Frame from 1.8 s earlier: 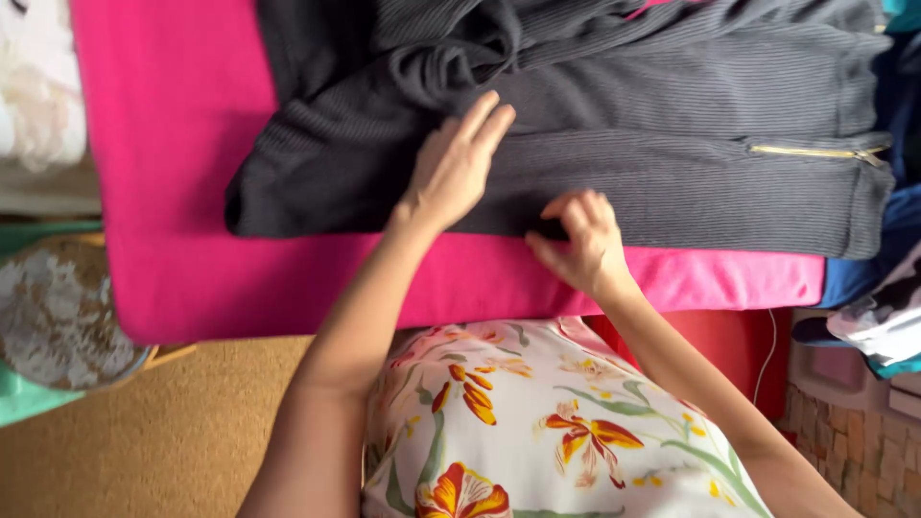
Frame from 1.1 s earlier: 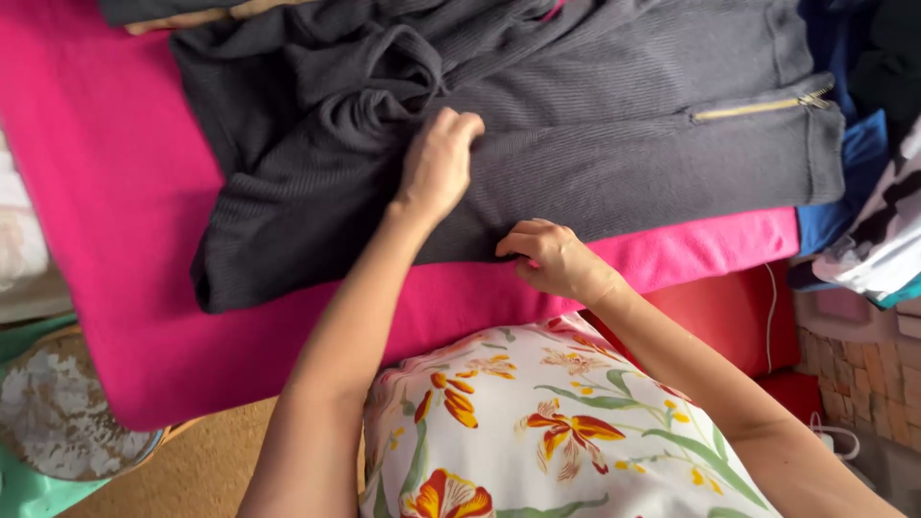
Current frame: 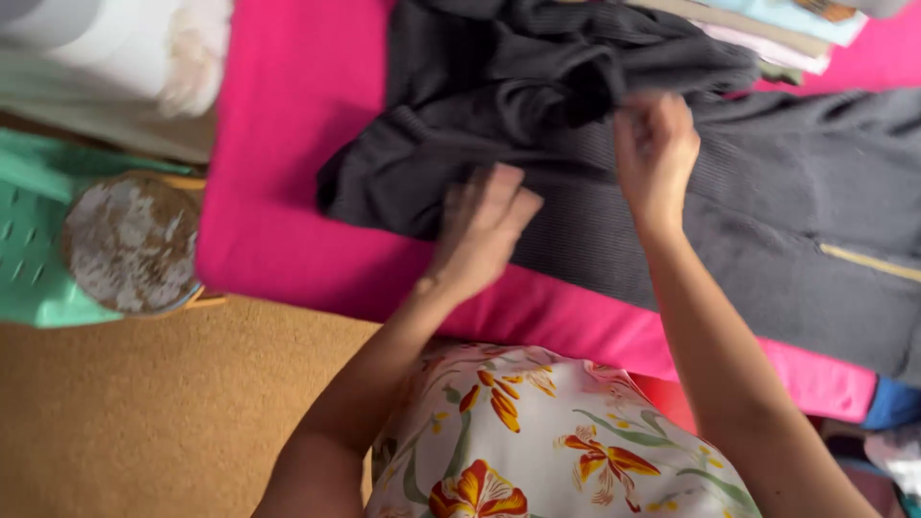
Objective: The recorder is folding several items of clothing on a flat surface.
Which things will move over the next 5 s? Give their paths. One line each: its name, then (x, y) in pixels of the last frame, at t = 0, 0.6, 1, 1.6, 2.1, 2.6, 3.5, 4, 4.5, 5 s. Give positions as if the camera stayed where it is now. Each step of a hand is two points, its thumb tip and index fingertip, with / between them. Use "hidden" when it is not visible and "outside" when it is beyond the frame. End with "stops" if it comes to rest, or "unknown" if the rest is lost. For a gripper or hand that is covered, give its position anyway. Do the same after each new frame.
dark gray knit sweater with zippers: (619, 173) (616, 159) (630, 162) (633, 164) (645, 164) (581, 168) (545, 202) (559, 186) (576, 183) (591, 183)
left hand: (514, 228)/(522, 193) (489, 184)/(491, 176) (462, 228)/(485, 179) (440, 208)/(452, 191) (401, 204)/(367, 191) (349, 197)/(334, 191) (382, 201)/(375, 190) (322, 229)/(315, 219) (313, 213)/(288, 204) (446, 183)/(427, 174)
right hand: (623, 122)/(635, 106) (771, 256)/(767, 253) (807, 249)/(807, 246) (821, 292)/(833, 251) (638, 304)/(638, 248) (682, 283)/(647, 240) (521, 156)/(509, 140) (466, 207)/(469, 189) (447, 204)/(454, 181) (527, 176)/(549, 159)

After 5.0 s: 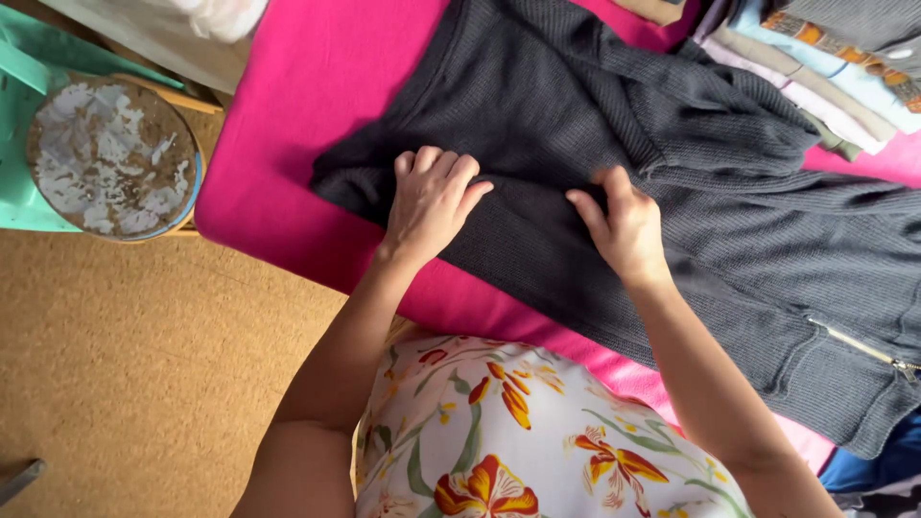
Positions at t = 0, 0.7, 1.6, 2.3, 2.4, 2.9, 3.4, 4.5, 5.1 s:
dark gray knit sweater with zippers: (633, 216) (642, 253) (652, 240) (664, 244) (641, 237) (621, 230) (638, 237) (624, 226) (642, 219)
left hand: (490, 186)/(473, 173) (455, 90)/(484, 93) (599, 209)/(596, 163) (652, 256)/(697, 223) (693, 253)/(727, 236) (681, 149)/(679, 145) (642, 214)/(643, 201) (686, 157)/(685, 147) (712, 66)/(703, 65)
right hand: (568, 196)/(593, 184) (537, 233)/(535, 198) (757, 161)/(769, 124) (769, 251)/(767, 233) (815, 246)/(817, 230) outside (893, 351)/(914, 354) outside outside

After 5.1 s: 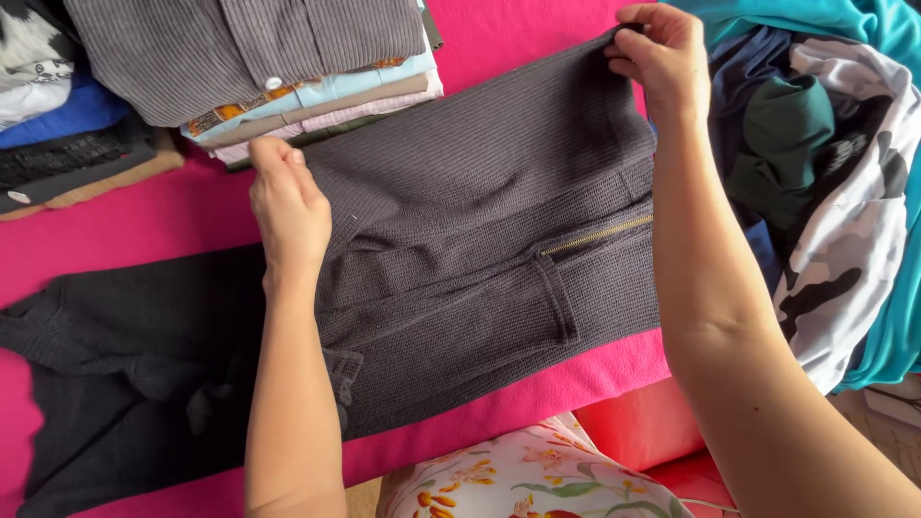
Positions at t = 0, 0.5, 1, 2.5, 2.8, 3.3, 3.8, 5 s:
dark gray knit sweater with zippers: (381, 302) (387, 299) (403, 289) (398, 286) (399, 276) (399, 281) (400, 281) (408, 285)
left hand: (298, 150)/(293, 153) (466, 231)/(464, 228) (538, 312)/(557, 296) (464, 348)/(477, 317) (467, 310)/(459, 278) (478, 356)/(473, 333) (470, 392)/(465, 387) (446, 272)/(444, 269)
right hand: (620, 30)/(621, 15) (679, 135)/(671, 116) (677, 169)/(688, 160) (732, 241)/(749, 219) (696, 221)/(709, 200) (694, 228)/(717, 219) (745, 224)/(750, 236) (714, 166)/(718, 154)

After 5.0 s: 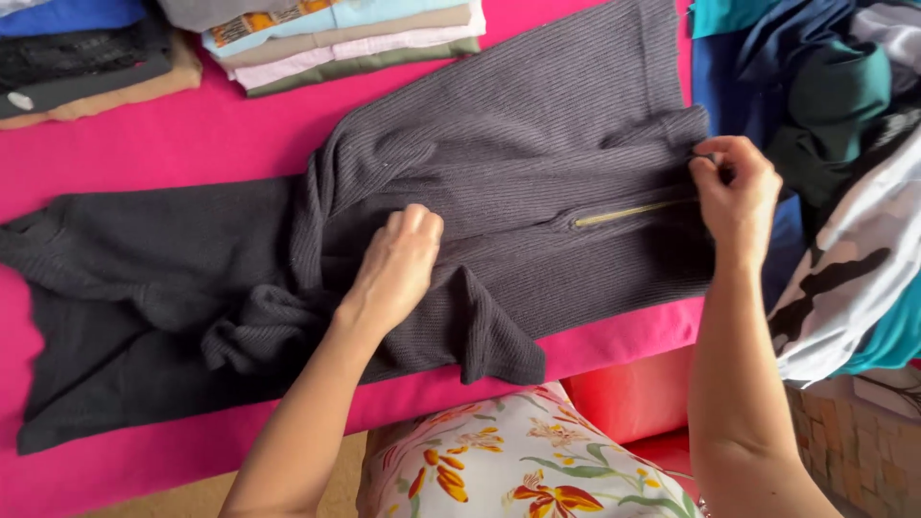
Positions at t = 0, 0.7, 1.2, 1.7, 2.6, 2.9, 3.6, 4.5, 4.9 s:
dark gray knit sweater with zippers: (396, 252) (369, 259) (369, 238) (375, 246) (388, 254) (381, 255) (333, 259) (354, 253) (389, 239)
left hand: (438, 240)/(435, 237) (370, 184)/(333, 154) (372, 125)/(353, 85) (333, 175)/(329, 163) (465, 185)/(448, 136) (440, 223)/(424, 181) (111, 177)/(103, 196) (277, 231)/(265, 226) (250, 141)/(241, 139)
right hand: (700, 160)/(705, 149) (654, 77)/(665, 70) (632, 0)/outside unknown

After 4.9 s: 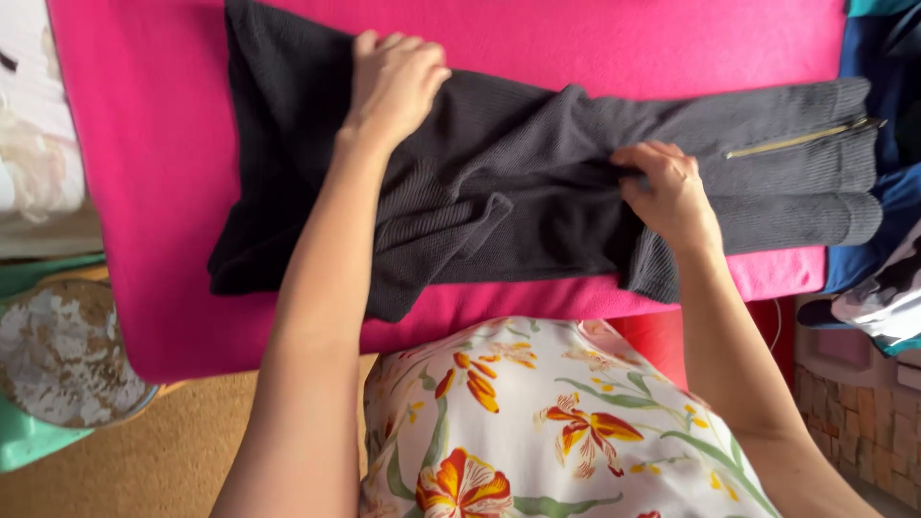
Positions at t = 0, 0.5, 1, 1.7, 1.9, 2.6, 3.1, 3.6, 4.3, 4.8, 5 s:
dark gray knit sweater with zippers: (540, 187) (551, 192) (557, 182) (545, 181) (550, 191) (530, 201) (565, 196) (554, 209) (458, 238) (446, 246) (404, 251)
left hand: (442, 66)/(432, 63) (405, 50)/(395, 56) (524, 157)/(527, 96) (581, 235)/(594, 150) (565, 214)/(576, 151) (350, 84)/(379, 124) (379, 117)/(384, 116) (296, 101)/(287, 88) (246, 89)/(238, 72) (222, 124)/(203, 115) (231, 235)/(223, 240)
right hand: (630, 176)/(623, 151) (694, 115)/(703, 106) (642, 248)/(687, 210) (778, 241)/(788, 229) (725, 210)/(749, 182) (618, 251)/(617, 207) (827, 187)/(837, 166) (619, 158)/(622, 157) (526, 238)/(484, 202) (362, 247)/(326, 230) (307, 275)/(275, 258)

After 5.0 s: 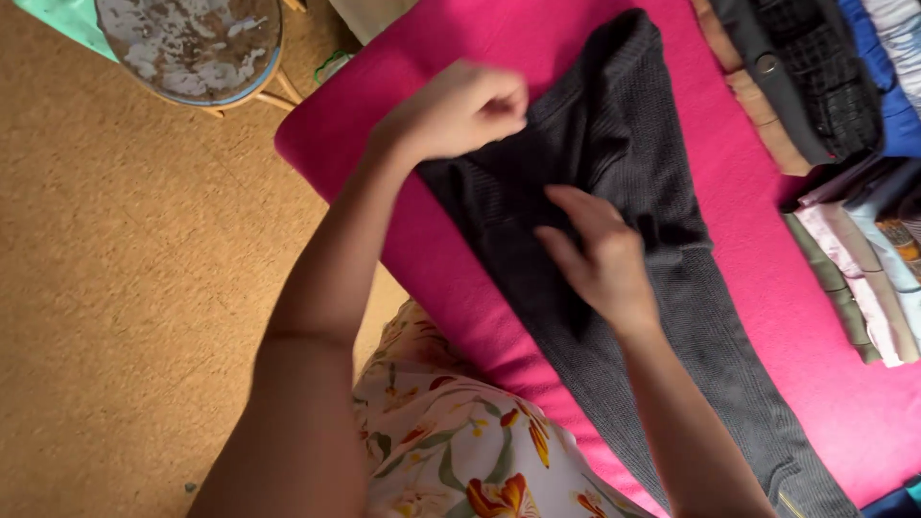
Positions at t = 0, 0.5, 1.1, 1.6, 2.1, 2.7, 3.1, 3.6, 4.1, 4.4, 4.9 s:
dark gray knit sweater with zippers: (655, 317) (653, 310) (680, 304) (665, 323) (680, 343) (702, 364) (681, 357) (656, 341) (648, 329) stops
left hand: (524, 122)/(512, 115) (482, 174)/(483, 157) (492, 113)/(497, 72) (641, 49)/outside (516, 146)/(519, 118) (501, 142)/(503, 115) (590, 212)/(623, 149) (674, 129)/(668, 123) (667, 139)/(657, 139) (669, 142)/(656, 143) (665, 237)/(707, 182)
right hand: (553, 231)/(557, 194) (578, 183)/(588, 167) (570, 160)/(596, 140) (585, 214)/(588, 169) (546, 210)/(561, 172) (582, 191)/(606, 163) (607, 246)/(677, 204) (718, 304)/(731, 306) (694, 276)/(710, 280) (696, 275)/(705, 279) (667, 307)/(736, 292)

